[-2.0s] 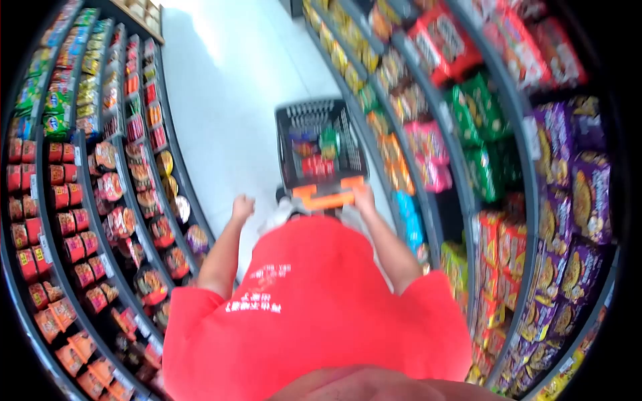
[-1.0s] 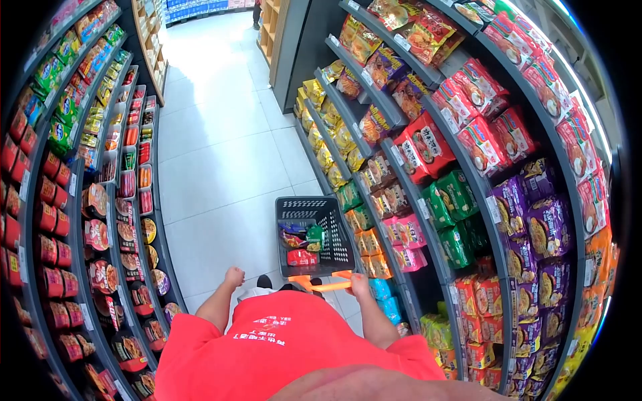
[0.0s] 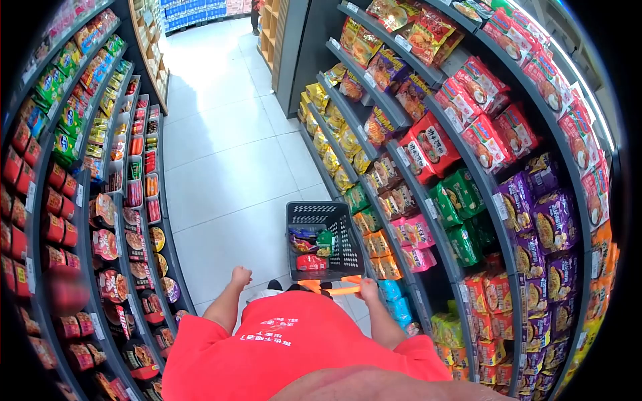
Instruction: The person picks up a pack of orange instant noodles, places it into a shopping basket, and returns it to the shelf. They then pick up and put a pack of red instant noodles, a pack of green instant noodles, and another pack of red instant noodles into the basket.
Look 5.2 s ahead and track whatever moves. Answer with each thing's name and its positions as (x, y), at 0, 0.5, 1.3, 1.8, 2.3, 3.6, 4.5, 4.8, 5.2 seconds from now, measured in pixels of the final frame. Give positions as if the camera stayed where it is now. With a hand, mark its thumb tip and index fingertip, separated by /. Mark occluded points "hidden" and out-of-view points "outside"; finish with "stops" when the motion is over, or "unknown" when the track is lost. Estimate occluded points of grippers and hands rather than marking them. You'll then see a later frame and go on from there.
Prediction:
black shopping basket with orange handle: (323, 244) (324, 245) (322, 246) (324, 245) (326, 246) (333, 229) (318, 252) (321, 241) (332, 224)
green instant noodle multipack: (325, 243) (325, 243) (325, 243) (325, 243) (325, 243) (325, 243) (322, 241) (323, 239) (332, 230)
left hand: (250, 271)/(248, 272) (249, 273)/(249, 275) (243, 275)/(241, 275) (247, 275)/(246, 276) (246, 270)/(246, 273) (330, 281)/(330, 282) (329, 286)/(329, 284) (330, 283)/(331, 282) (333, 279)/(331, 279)
right hand: (361, 281)/(362, 280) (362, 280)/(362, 280) (362, 279)/(361, 280) (363, 279)/(362, 280) (362, 282)/(361, 283) (339, 258)/(340, 262) (319, 236)/(321, 244) (322, 243)/(322, 249) (333, 235)/(332, 242)

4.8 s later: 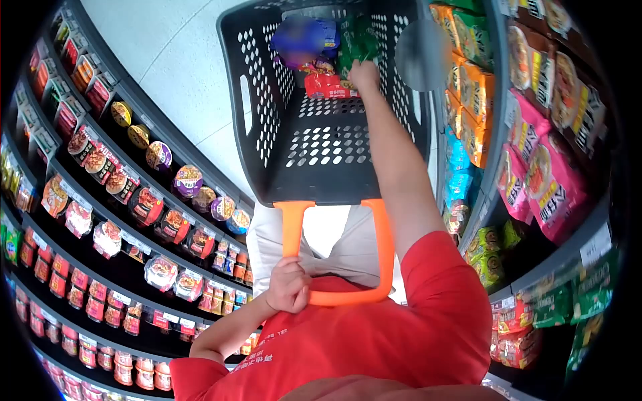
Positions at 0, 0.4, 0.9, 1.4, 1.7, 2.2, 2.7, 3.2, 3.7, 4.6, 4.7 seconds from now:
black shopping basket with orange handle: (326, 115) (312, 198) (279, 322) stops
green instant noodle multipack: (358, 48) (362, 81) (265, 395) outside outside outside outside outside (234, 391) outside (334, 396)
left hand: (306, 285)/(309, 283) (312, 283)/(311, 276) (171, 360)/(229, 370) (180, 395)/outside (154, 390)/outside (159, 398)/outside outside outside (170, 396)/(182, 386) outside outside
right hand: (353, 61)/(355, 70) (360, 100)/(357, 118) outside outside outside outside outside outside outside outside outside

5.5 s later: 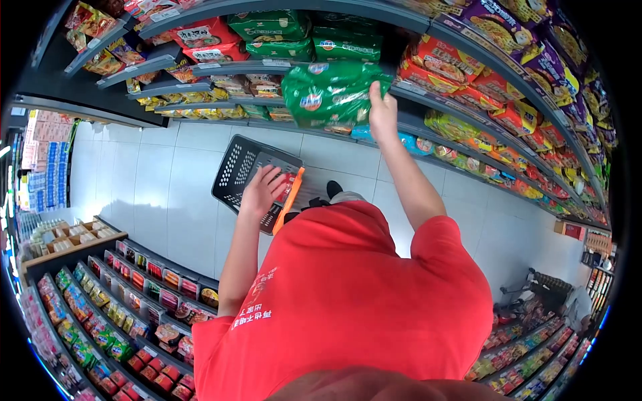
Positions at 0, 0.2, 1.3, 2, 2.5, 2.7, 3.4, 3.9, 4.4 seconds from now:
black shopping basket with orange handle: (256, 180) (256, 180) (256, 180) (262, 185) (260, 181) (256, 183) (252, 185) (248, 186) (240, 181)
green instant noodle multipack: (336, 93) (346, 60) (350, 39) (343, 38) stops
left hand: (259, 169)/(272, 167) (254, 180)/(266, 178) (281, 205)/(278, 207) (286, 218)/(279, 212) (280, 229)/(276, 220) (272, 234)/(270, 225) (247, 238)/(252, 238) (242, 244)/(243, 241) (239, 233)/(239, 230)
right hand: (377, 83)/(363, 89) (389, 51)/(375, 55) (385, 10)/(388, 8) (312, 150)/(310, 152) (282, 189)/(286, 193) (278, 202)/(280, 203) (264, 211)/(271, 215) (259, 213)/(265, 216) (253, 198)/(259, 201)

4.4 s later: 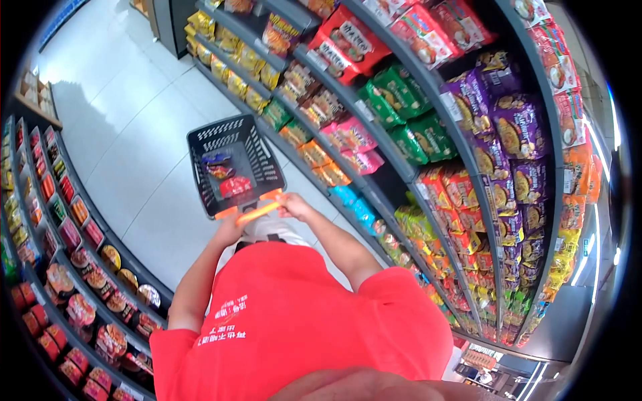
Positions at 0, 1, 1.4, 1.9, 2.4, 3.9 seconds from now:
black shopping basket with orange handle: (235, 167) (217, 127) (212, 124) (208, 128) (216, 139) (216, 139)
red Indomie instant noodle multipack: (236, 186) (236, 186) (236, 186) (236, 186) (231, 181) (227, 101)
left hand: (248, 222)/(244, 218) (225, 168)/(223, 160) (225, 162)/(221, 161) (208, 150)/(208, 153) (213, 156)/(212, 154) (168, 69)/(193, 68)
right hand: (276, 196)/(276, 203) (254, 140)/(255, 147) (252, 138)/(257, 143) (223, 124)/(227, 127) (227, 149)/(229, 145) (247, 56)/(235, 57)

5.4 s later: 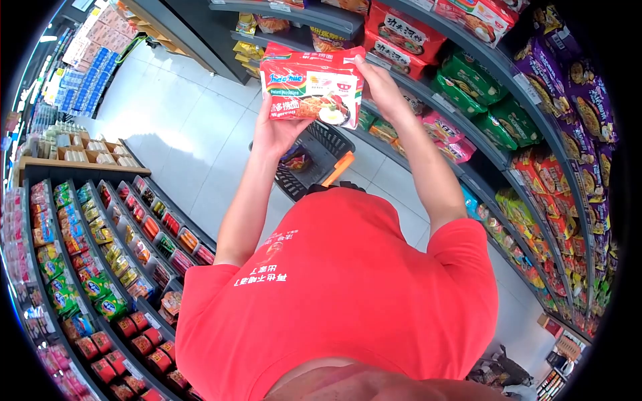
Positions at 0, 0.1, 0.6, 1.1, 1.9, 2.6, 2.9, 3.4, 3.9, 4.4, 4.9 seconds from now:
black shopping basket with orange handle: (309, 158) (309, 158) (309, 158) (309, 158) (309, 158) (298, 152) (298, 153) (292, 152) (273, 149) (263, 137) (260, 137)
red Indomie instant noodle multipack: (312, 86) (312, 88) (305, 93) (378, 71) outside outside stops
left hand: (266, 93)/(293, 87) (263, 94)/(291, 86) (250, 102)/(273, 89) (316, 62)/(345, 60) (327, 162)/(321, 158) (322, 199)/(313, 192) (320, 201)/(311, 197) (257, 245)/(259, 245) (239, 272)/(243, 271) (207, 251)/(211, 254) (181, 193)/(182, 197)
right hand: (355, 62)/(344, 70) (355, 65)/(344, 73) (345, 92)/(341, 89) (434, 55)/(420, 57) unknown

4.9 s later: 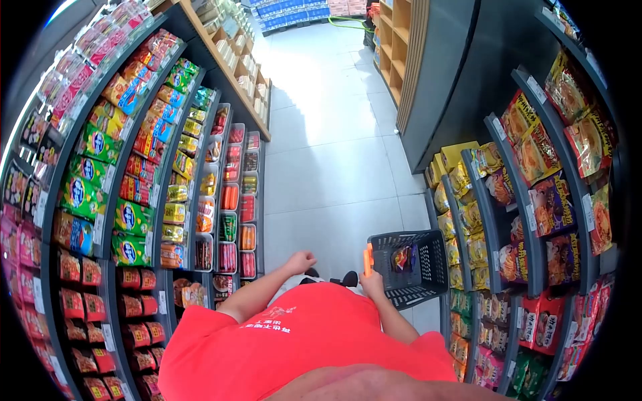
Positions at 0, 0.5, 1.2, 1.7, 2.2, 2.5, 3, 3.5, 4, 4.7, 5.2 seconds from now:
black shopping basket with orange handle: (405, 268) (389, 252) (364, 238) (369, 213) (395, 182) (402, 178) (390, 170) (370, 149) (370, 151) (381, 161) (391, 173)
left hand: (316, 261)/(311, 261) (288, 234)/(285, 234) (268, 206)/(268, 209) (274, 189)/(274, 193) (299, 147)/(300, 151) (336, 130)/(334, 134) (317, 117)/(316, 120) (314, 112)/(313, 116) (316, 109)/(315, 113) (331, 114)/(328, 118) (355, 123)/(353, 126)
right hand: (362, 274)/(364, 277) (360, 257)/(365, 262) (366, 238)/(372, 248) (375, 215)/(383, 225) (391, 187)/(392, 196) (397, 183)/(398, 193) (398, 187)/(398, 195) (379, 182)/(385, 194) (376, 188)/(382, 198) (381, 189)/(380, 194) (380, 187)/(379, 192)

